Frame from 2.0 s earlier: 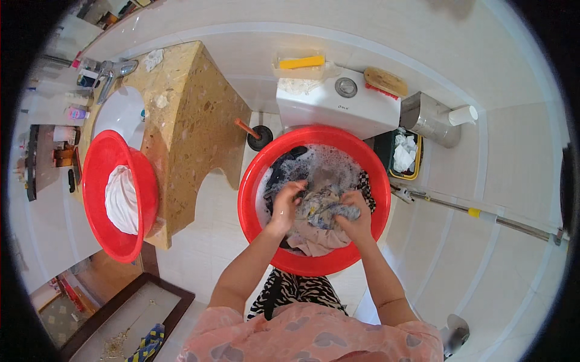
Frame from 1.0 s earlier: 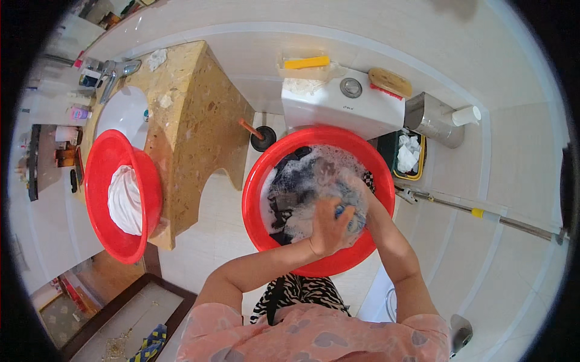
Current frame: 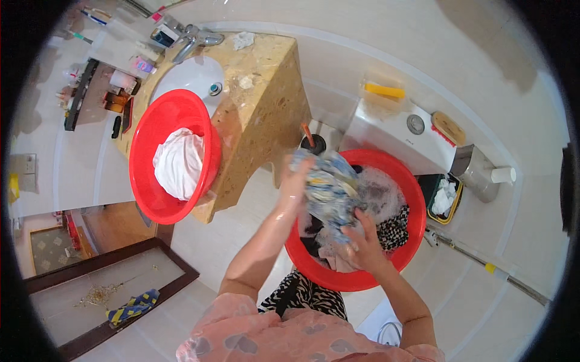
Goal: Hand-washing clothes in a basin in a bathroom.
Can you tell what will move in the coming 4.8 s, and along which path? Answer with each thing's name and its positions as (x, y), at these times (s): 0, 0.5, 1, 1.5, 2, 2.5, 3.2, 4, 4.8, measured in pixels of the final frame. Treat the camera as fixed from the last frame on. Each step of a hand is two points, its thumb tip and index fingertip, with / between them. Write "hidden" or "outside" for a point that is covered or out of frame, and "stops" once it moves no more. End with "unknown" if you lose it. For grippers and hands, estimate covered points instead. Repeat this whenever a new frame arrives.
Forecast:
blue-grey patterned garment: (332, 192) (166, 158) (188, 157) stops
black-and-white checkered garment: (394, 230) (394, 230) (394, 230) (394, 230) (382, 220) (375, 215) (373, 202) hidden (362, 221)
pale beige garment: (337, 255) (337, 255) (337, 255) (353, 238) (353, 249) (347, 254) (352, 248) stops
left hand: (310, 158)/(298, 153) (139, 177)/(133, 175) (279, 190)/(279, 182) (344, 226)/(348, 214) (340, 264)/(350, 256) (337, 251)/(343, 248) (318, 199)/(310, 185) (351, 215)/(353, 204) (363, 251)/(358, 239)
right hand: (348, 244)/(347, 227) (387, 229)/(387, 221) (368, 209)/(372, 197) (365, 232)/(371, 234) (379, 234)/(390, 222) (382, 226)/(390, 218) (410, 224)/(411, 215) (360, 207)/(366, 201) (362, 218)/(372, 202)

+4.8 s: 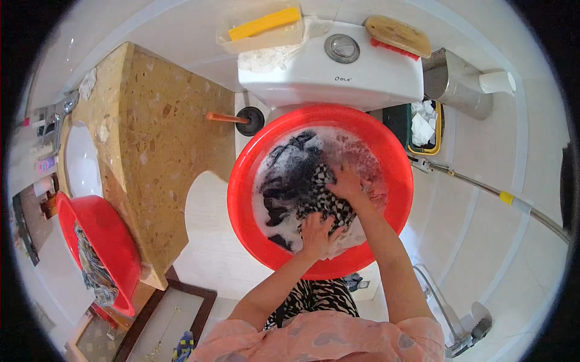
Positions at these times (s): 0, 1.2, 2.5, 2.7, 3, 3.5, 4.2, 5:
black-and-white checkered garment: (326, 199) hidden (347, 222) (381, 194) (328, 196) (290, 194) (320, 195) (339, 174)
left hand: (342, 232)/(331, 219) (320, 194)/(313, 189) (310, 204)/(294, 174) (335, 190)/(329, 179) (281, 220)/(275, 214) (293, 197)/(287, 189) (335, 218)/(327, 206) (315, 193)/(313, 191)
right hand: (328, 187)/(333, 163) (314, 184)/(320, 181) (399, 244)/(395, 228) (442, 236)/(437, 214) (395, 207)/(402, 191) (361, 254)/(378, 241) (327, 171)/(326, 151) (312, 182)/(319, 181)

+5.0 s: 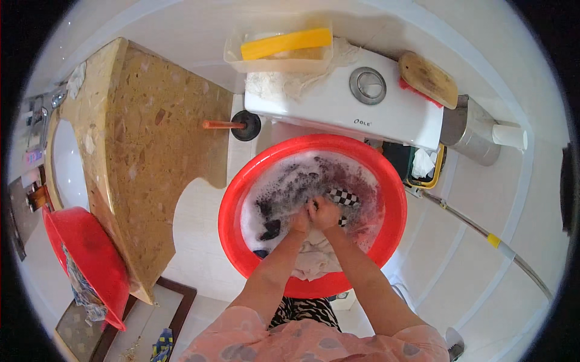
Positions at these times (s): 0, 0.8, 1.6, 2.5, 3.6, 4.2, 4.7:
black-and-white checkered garment: (338, 201) (331, 207) (324, 226) (307, 210) (314, 220) (320, 206) (321, 205)
left hand: (309, 212)/(307, 209) (312, 238)/(297, 226) (304, 225)/(301, 209) (295, 226)/(273, 214) (313, 218)/(308, 208) (318, 219)/(309, 209) (312, 248)/(319, 236)
right hand: (309, 203)/(316, 202) (364, 178)/(369, 170) (310, 235)/(316, 230) (349, 188)/(350, 178) (307, 237)/(316, 233) (322, 181)/(331, 180) (347, 196)/(355, 183)

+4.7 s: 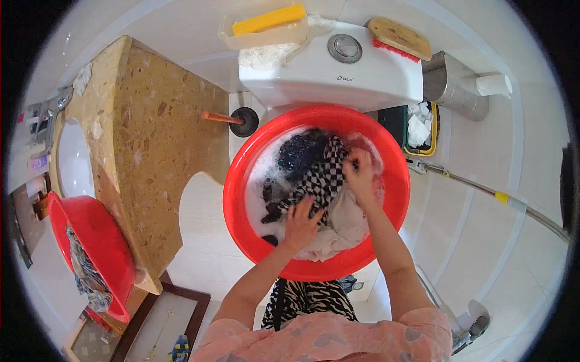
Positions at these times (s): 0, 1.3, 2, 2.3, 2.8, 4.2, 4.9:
black-and-white checkered garment: (319, 181) (323, 203) (332, 190) (325, 205) (330, 203) (321, 177) (332, 189)
left hand: (317, 227)/(322, 213) (325, 187)/(314, 177) (328, 220)/(327, 203) (311, 220)/(308, 198) (314, 206)/(311, 203) (323, 203)/(307, 172) (321, 195)/(318, 191)
right hand: (343, 168)/(349, 154) (312, 172)/(318, 164) (334, 179)/(342, 160) (328, 221)/(326, 208) (310, 209)/(319, 200) (322, 172)/(328, 154) (317, 188)/(324, 186)

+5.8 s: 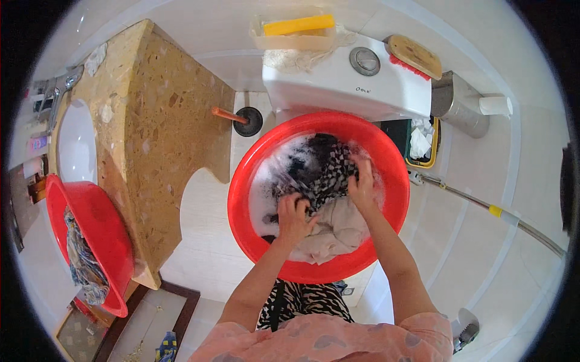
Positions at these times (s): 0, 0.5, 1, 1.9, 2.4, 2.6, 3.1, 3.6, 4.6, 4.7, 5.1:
black-and-white checkered garment: (328, 176) (321, 184) (325, 202) (335, 175) (319, 197) (322, 213) (324, 202) (321, 208) (330, 208) (327, 197) (316, 191)
left hand: (315, 218)/(306, 204) (318, 206)/(312, 185) (321, 207)/(317, 199) (328, 219)/(320, 203) (312, 208)/(304, 192) (313, 206)/(309, 195) (318, 202)/(312, 189) (307, 225)/(300, 219) (255, 212)/(250, 221) (262, 210)/(259, 212) (312, 212)/(309, 206)
right hand: (349, 174)/(352, 156) (326, 199)/(330, 184) (316, 207)/(324, 195) (353, 167)/(365, 149) (318, 213)/(325, 199) (313, 230)/(320, 219) (323, 176)/(332, 183) (327, 231)/(330, 218) (406, 205)/(409, 204) (385, 204)/(387, 201) (341, 201)/(353, 189)

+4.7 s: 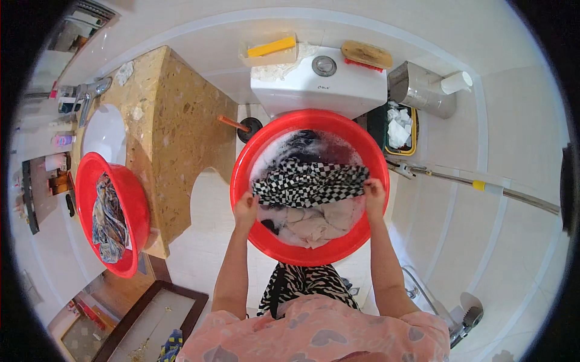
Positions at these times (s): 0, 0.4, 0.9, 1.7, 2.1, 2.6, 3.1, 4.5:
black-and-white checkered garment: (310, 184) (303, 182) (303, 189) (301, 173) (304, 178) (316, 169) (377, 218) (307, 185)
left hand: (256, 199)/(254, 200) (299, 200)/(296, 195) (288, 220)/(280, 201) (313, 177)/(305, 155) (307, 166)/(300, 163) (268, 169)/(267, 166) (241, 202)/(246, 190) (304, 169)/(299, 160)
right hand: (363, 187)/(364, 184) (327, 190)/(337, 180) (346, 178)/(344, 177) (313, 166)/(321, 159) (317, 165)/(321, 157) (374, 172)/(370, 156) (483, 236)/(508, 200) (306, 169)/(309, 165)

